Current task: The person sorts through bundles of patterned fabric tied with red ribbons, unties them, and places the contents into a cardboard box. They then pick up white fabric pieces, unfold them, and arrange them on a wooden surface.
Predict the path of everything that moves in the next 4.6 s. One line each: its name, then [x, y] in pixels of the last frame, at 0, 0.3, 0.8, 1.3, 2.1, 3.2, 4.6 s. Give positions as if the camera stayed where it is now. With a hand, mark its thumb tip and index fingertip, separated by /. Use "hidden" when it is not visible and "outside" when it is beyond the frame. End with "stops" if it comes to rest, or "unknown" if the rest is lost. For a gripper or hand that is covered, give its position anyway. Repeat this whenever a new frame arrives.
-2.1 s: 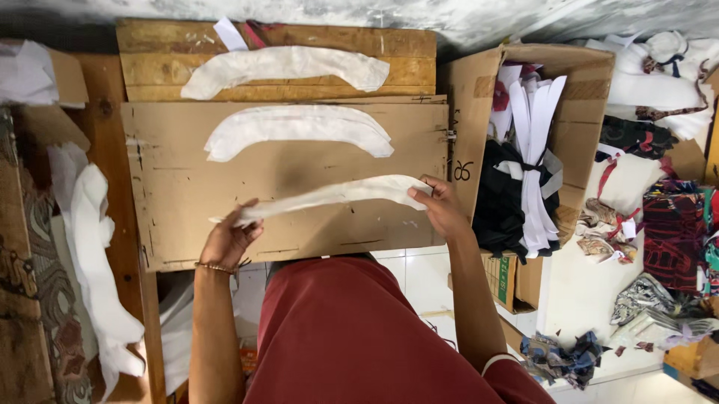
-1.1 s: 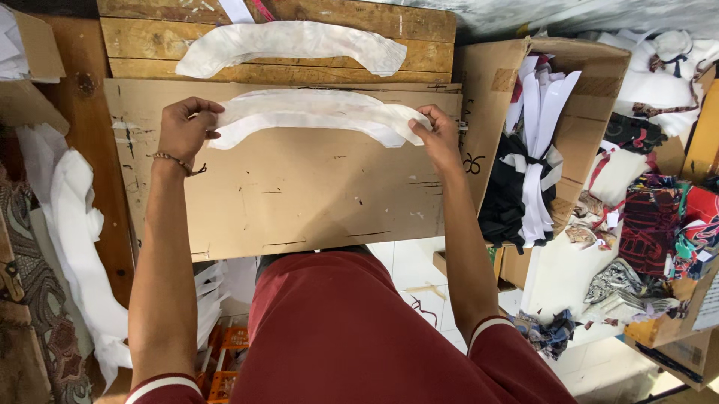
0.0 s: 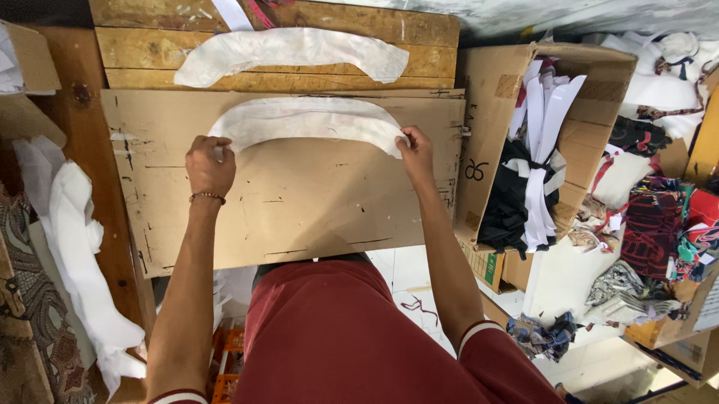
curved off-white fabric collar piece: [308, 123] [305, 126] [301, 127] [301, 91] stops
thin curved white interfacing strip: [76, 264] [76, 264] [76, 264] [76, 264] [76, 264] outside outside
left hand: [225, 147]/[228, 142] [229, 152]/[229, 147] [225, 152]/[225, 146] [208, 168]/[194, 158] [40, 306]/[33, 319] outside outside
right hand: [396, 138]/[397, 135] [391, 143]/[392, 141] [391, 146]/[395, 141] [399, 164]/[407, 148] [358, 205]/[365, 190] [139, 212]/[133, 200] [55, 165]/[59, 164]

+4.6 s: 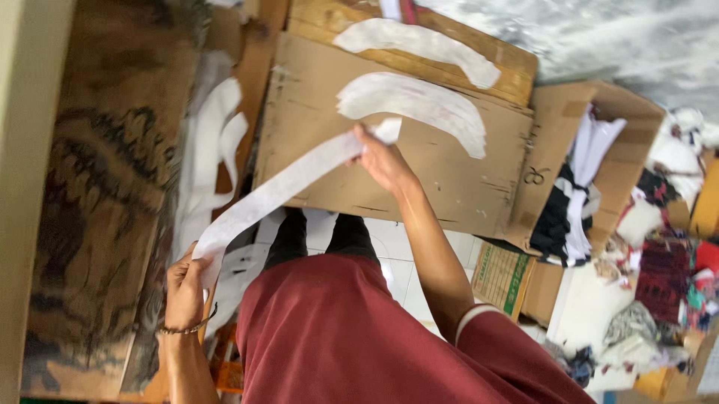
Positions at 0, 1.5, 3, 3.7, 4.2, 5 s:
thin curved white interfacing strip: [283, 185] [426, 185] [468, 151] [447, 164] stops
left hand: [207, 260]/[221, 255] [242, 140]/[226, 127] [435, 146]/[427, 148] [473, 153]/[477, 132] [487, 147]/[496, 127] [459, 154]/[458, 129]
right hand: [361, 131]/[355, 132] [460, 186]/[459, 184] [526, 164]/[528, 158] [500, 134]/[506, 129] [500, 132]/[502, 130] [524, 215]/[533, 208]

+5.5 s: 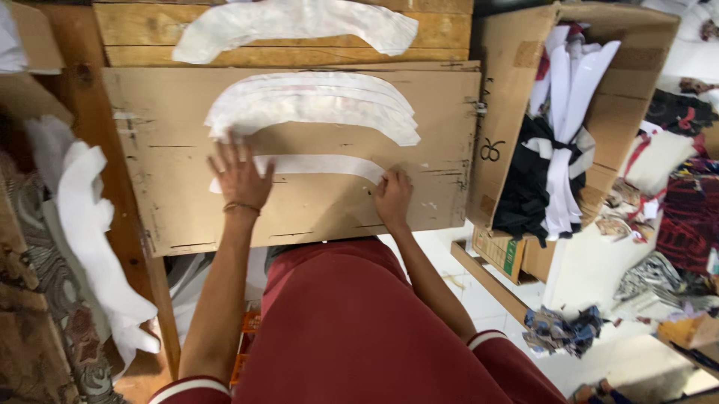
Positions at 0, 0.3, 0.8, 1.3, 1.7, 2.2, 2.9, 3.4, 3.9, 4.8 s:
thin curved white interfacing strip: [303, 163] [303, 163] [297, 169] [306, 180] [336, 176] [370, 232] [400, 231] [385, 229] [353, 165] [319, 95]
left hand: [271, 160]/[242, 135] [272, 155]/[243, 133] [291, 150]/[271, 121] [333, 180]/[333, 176] [364, 200]/[374, 189] [382, 207]/[404, 201] [397, 234]/[413, 221] [365, 237]/[365, 236] [278, 204]/[282, 194] [247, 100]/[241, 97]
right hand: [381, 181]/[383, 176] [377, 182]/[384, 168] [376, 183]/[379, 179] [369, 181]/[372, 162] [382, 209]/[382, 181] [408, 212]/[402, 186] [441, 217]/[436, 193] [479, 185]/[484, 162] [435, 142]/[436, 131] [397, 105]/[402, 106]

